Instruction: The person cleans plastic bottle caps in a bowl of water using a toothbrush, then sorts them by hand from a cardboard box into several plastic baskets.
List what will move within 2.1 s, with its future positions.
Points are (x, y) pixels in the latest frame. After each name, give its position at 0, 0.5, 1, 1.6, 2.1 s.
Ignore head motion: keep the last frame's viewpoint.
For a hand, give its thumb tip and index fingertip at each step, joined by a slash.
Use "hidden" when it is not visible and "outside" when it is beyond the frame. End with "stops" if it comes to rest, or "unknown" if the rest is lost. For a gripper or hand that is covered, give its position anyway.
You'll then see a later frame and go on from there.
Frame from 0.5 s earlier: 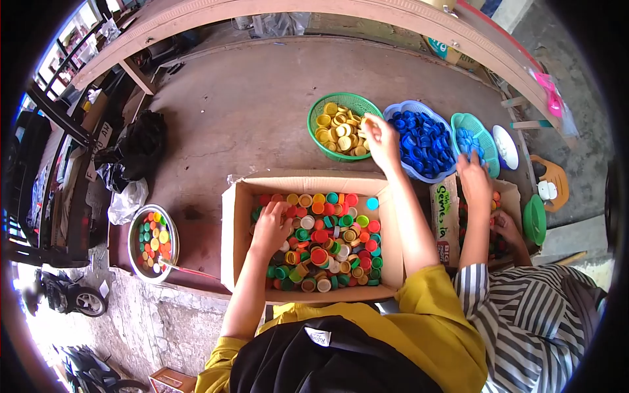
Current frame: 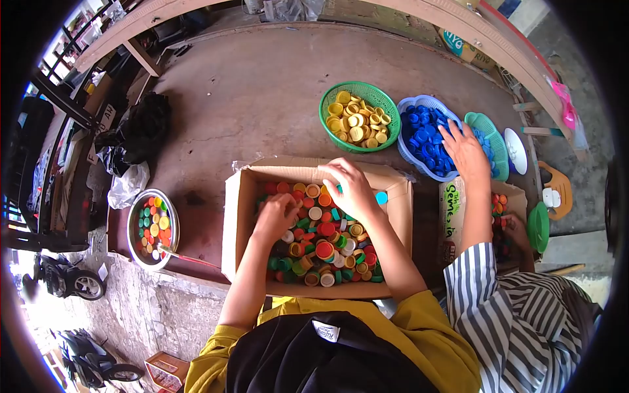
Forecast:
yellow bottle cap: hidden hidden hidden (349, 200) (372, 123)
left hand: (296, 209)/(292, 206) (303, 204)/(304, 198) (302, 207)/(302, 203) (278, 194)/(283, 189) (287, 206)/(282, 193)
right hand: (326, 181)/(322, 168) (332, 182)/(327, 172) (359, 161)/(358, 155) (345, 203)/(346, 201) (373, 125)/(374, 125)

